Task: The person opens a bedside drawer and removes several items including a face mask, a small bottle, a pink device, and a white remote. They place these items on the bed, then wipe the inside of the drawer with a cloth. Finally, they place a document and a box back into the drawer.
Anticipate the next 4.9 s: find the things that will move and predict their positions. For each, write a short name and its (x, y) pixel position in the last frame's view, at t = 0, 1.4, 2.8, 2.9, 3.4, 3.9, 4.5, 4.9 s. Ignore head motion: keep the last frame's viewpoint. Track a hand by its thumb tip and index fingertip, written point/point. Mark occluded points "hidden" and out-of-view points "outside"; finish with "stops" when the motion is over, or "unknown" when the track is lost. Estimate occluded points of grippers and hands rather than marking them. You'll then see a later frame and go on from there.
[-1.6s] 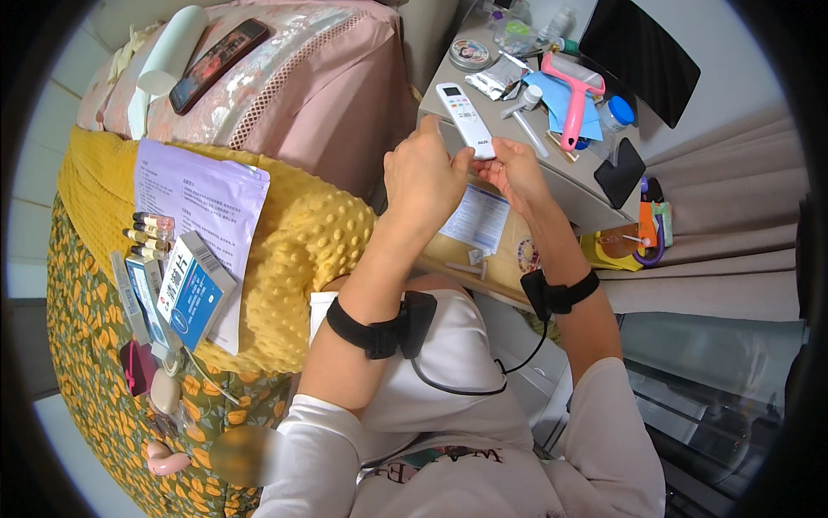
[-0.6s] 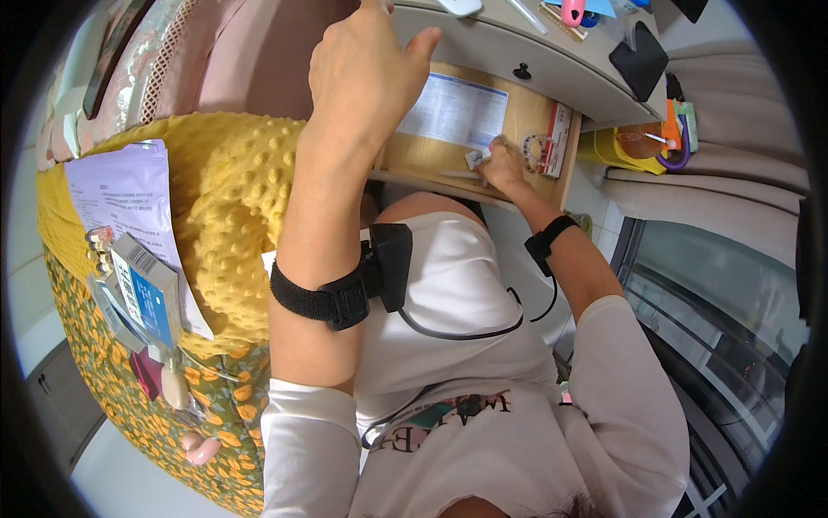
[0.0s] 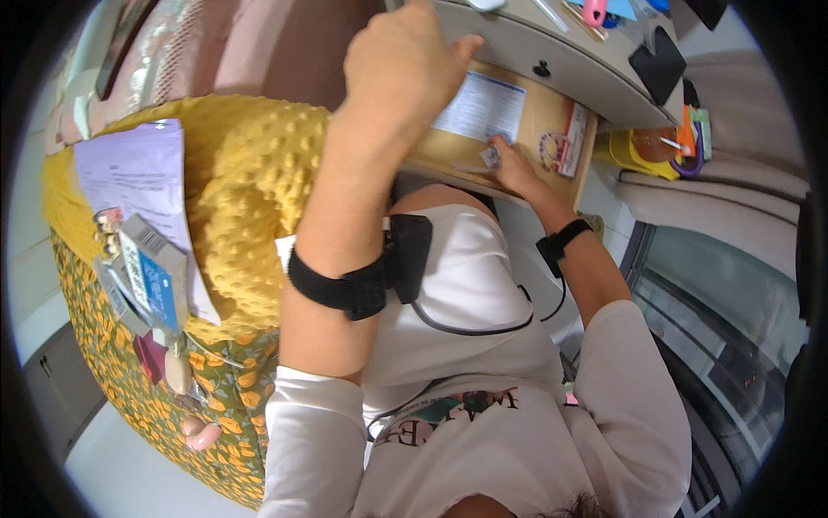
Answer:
small white sachet and stick: (489, 158) (493, 147) outside outside outside hidden hidden hidden
left hand: (468, 47)/(428, 34) (504, 71)/(465, 53) (508, 84)/(474, 46) unknown
right hand: (490, 172)/(493, 142) (496, 161)/(500, 140) outside outside outside (565, 144)/(575, 130) (559, 137)/(556, 128) (558, 149)/(556, 136)

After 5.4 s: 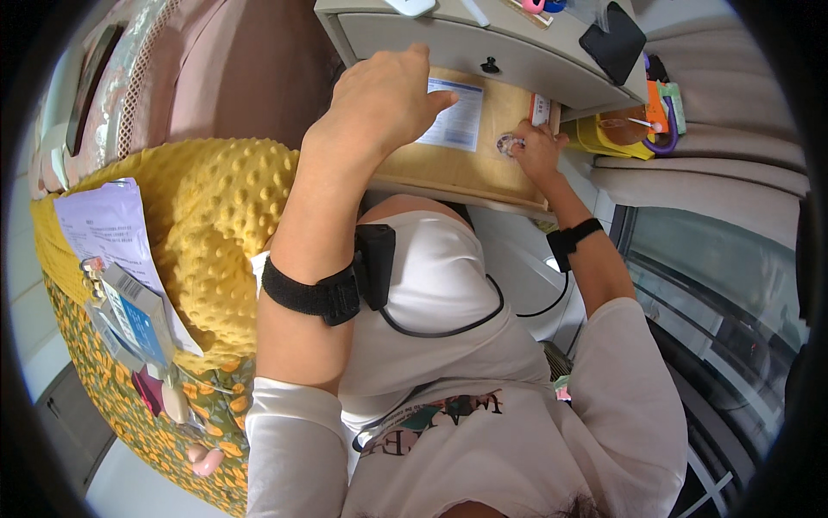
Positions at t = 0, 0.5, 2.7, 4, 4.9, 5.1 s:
beaded bracelets: (510, 144) (509, 101) (102, 414) (182, 398) (187, 431) (187, 431)
red and white pen box: (541, 113) (541, 113) (528, 151) (487, 172) (480, 244) (464, 189)
left hand: (448, 94)/(413, 73) (510, 123)/(490, 90) (94, 386)/(92, 364) (164, 398)/(171, 397) (519, 297)/(519, 227) (522, 190)/(531, 156)
right hand: (518, 146)/(520, 137) (523, 112)/(527, 97) (538, 204)/(534, 180) (500, 246)/(488, 201) (487, 347)/(483, 262) (598, 244)/(597, 199)

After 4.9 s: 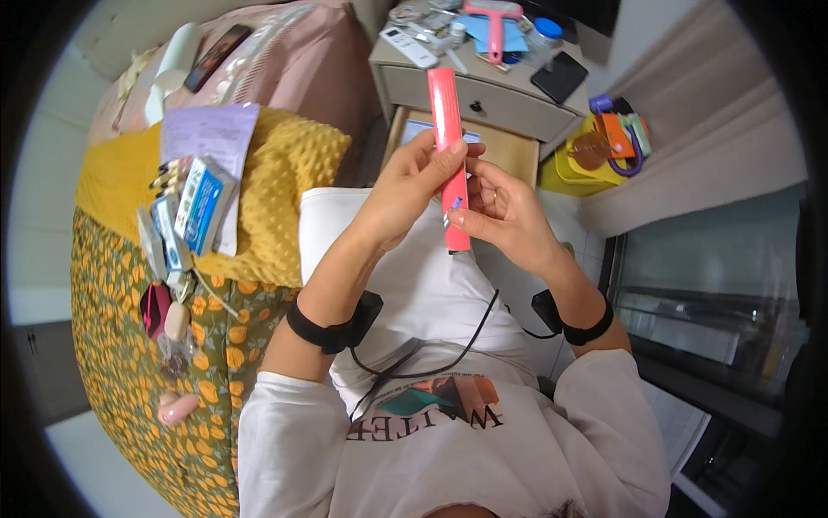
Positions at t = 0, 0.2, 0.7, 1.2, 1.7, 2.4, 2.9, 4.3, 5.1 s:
red and white pen box: (449, 158) (449, 133) (452, 113) (451, 117) (460, 125) (428, 79) (402, 85) (408, 92) (430, 97)
document in clear plastic bag: (424, 135) (424, 135) (424, 135) (424, 135) (424, 135) (424, 135) (448, 166) (476, 167) (509, 78)
left hand: (458, 146)/(467, 141) (451, 98)/(466, 102) (448, 80)/(463, 90) (447, 88)/(453, 92) (468, 106)/(443, 86) (408, 43)/(426, 55) (375, 45)/(386, 58) (396, 50)/(411, 63) (429, 55)/(459, 60)
right hand: (454, 217)/(450, 166) (548, 194)/(545, 168) (526, 238)/(521, 240) (479, 277)/(485, 223) (501, 199)/(508, 163) (494, 144)/(500, 133) (468, 179)/(508, 166) (497, 172)/(494, 164) (522, 90)/(530, 77)

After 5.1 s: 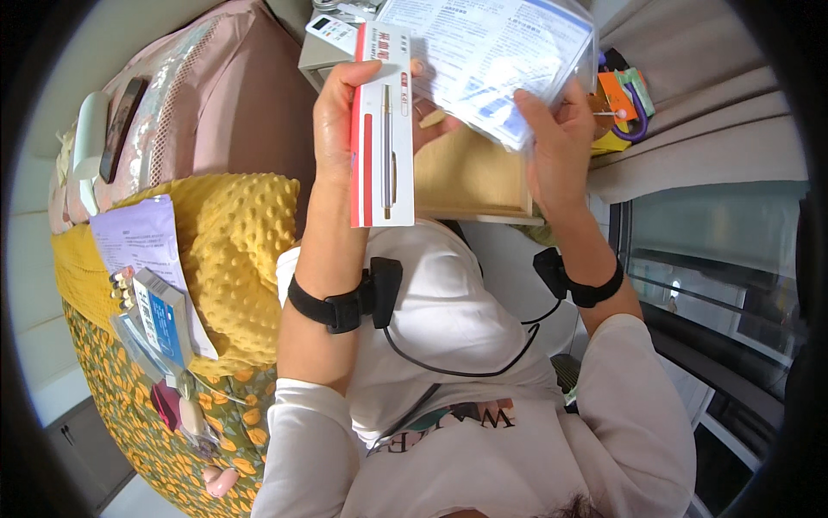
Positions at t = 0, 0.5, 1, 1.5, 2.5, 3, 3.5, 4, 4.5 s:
red and white pen box: (383, 127) (352, 131) (302, 133) (245, 158) (257, 153) (251, 156) (242, 151) (256, 147) (254, 140)
document in clear plastic bag: (489, 62) (460, 123) (345, 97) (274, 108) (315, 97) (329, 100) (317, 106) (336, 104) (334, 107)
green cleaning cloth: (542, 234) (542, 234) (542, 234) (551, 230) (518, 140) (476, 151) hidden hidden hidden
left hand: (367, 61)/(415, 58) (321, 67)/(357, 53) (266, 87)/(305, 50) (220, 120)/(246, 86) (209, 127)/(236, 98) (202, 126)/(222, 101) (199, 114)/(225, 92) (205, 116)/(228, 93) (205, 107)/(229, 85)
right hand: (517, 88)/(525, 65) (564, 211)/(565, 204) (530, 265)/(533, 249) (525, 250)/(535, 239) (546, 166)/(548, 147) (463, 186)/(464, 157) (383, 151)/(383, 127) (430, 175)/(414, 166) (367, 187)/(370, 177)

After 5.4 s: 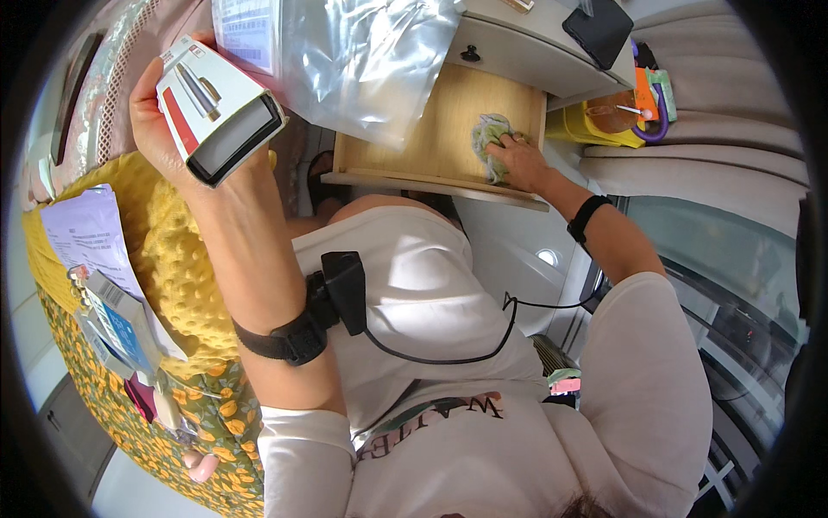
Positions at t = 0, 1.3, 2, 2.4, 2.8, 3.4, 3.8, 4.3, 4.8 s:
red and white pen box: (217, 109) (216, 117) (224, 108) (231, 102) (257, 89) (226, 99) (237, 93) (236, 92) (242, 96)
document in clear plastic bag: (330, 54) (327, 66) (345, 54) (359, 44) outside outside outside stops
green cleaning cloth: (492, 142) (525, 159) (513, 163) (418, 154) (407, 153) (574, 175) (610, 190) (652, 154) (638, 49)
left hand: (155, 73)/(177, 42) (142, 88)/(173, 45) (142, 85)/(153, 56) (153, 75)/(157, 51) (170, 60)/(191, 43) (173, 76)/(195, 51) (186, 64)/(211, 40) (191, 60)/(212, 37) (191, 67)/(219, 41)
right hand: (505, 168)/(493, 154) (533, 161)/(518, 146) (519, 187)/(505, 170) (431, 162)/(409, 158) (433, 165)/(410, 161) (595, 196)/(578, 176) (626, 206)/(618, 185) (663, 172)/(661, 149) (650, 68)/(642, 43)

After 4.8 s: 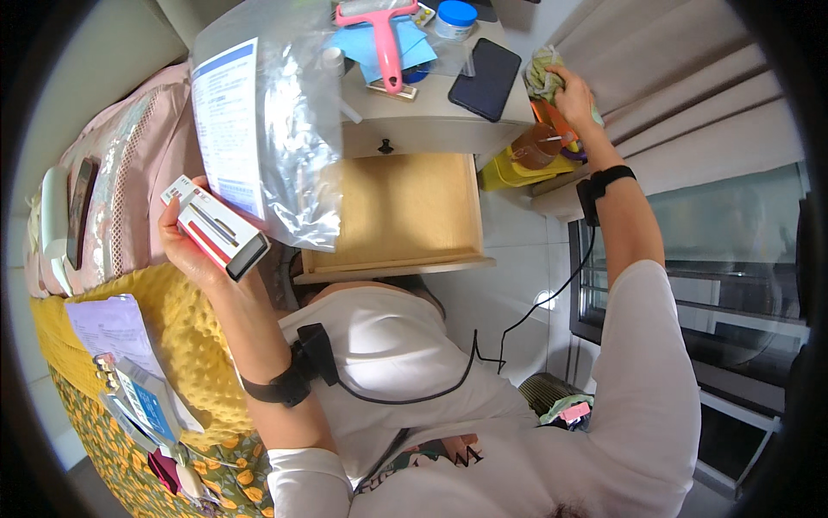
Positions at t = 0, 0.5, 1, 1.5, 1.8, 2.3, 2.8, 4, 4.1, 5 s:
red and white pen box: (216, 228) (264, 204) (275, 230) (260, 441) (288, 447) (243, 451) (273, 425) (321, 392) (322, 392) (360, 370)
document in clear plastic bag: (261, 129) (332, 128) (347, 163) (366, 490) (343, 422) (354, 375) (341, 440) stops
left hand: (176, 207)/(191, 188) (217, 169)/(240, 155) (214, 182)/(251, 164) (229, 417)/(252, 403) (259, 427)/(279, 410) (190, 438)/(206, 423) (211, 409)/(236, 400) (301, 396)/(271, 367) (291, 398)/(270, 371) (187, 382)/(138, 392)
right hand: (560, 88)/(547, 68) (575, 112)/(582, 99) (384, 333)/(373, 290) (505, 318)/(408, 326) (399, 357)/(369, 314) (420, 332)/(388, 298) (372, 350)/(352, 315) (367, 406)/(348, 377) (368, 406)/(346, 378) (400, 373)/(386, 353)

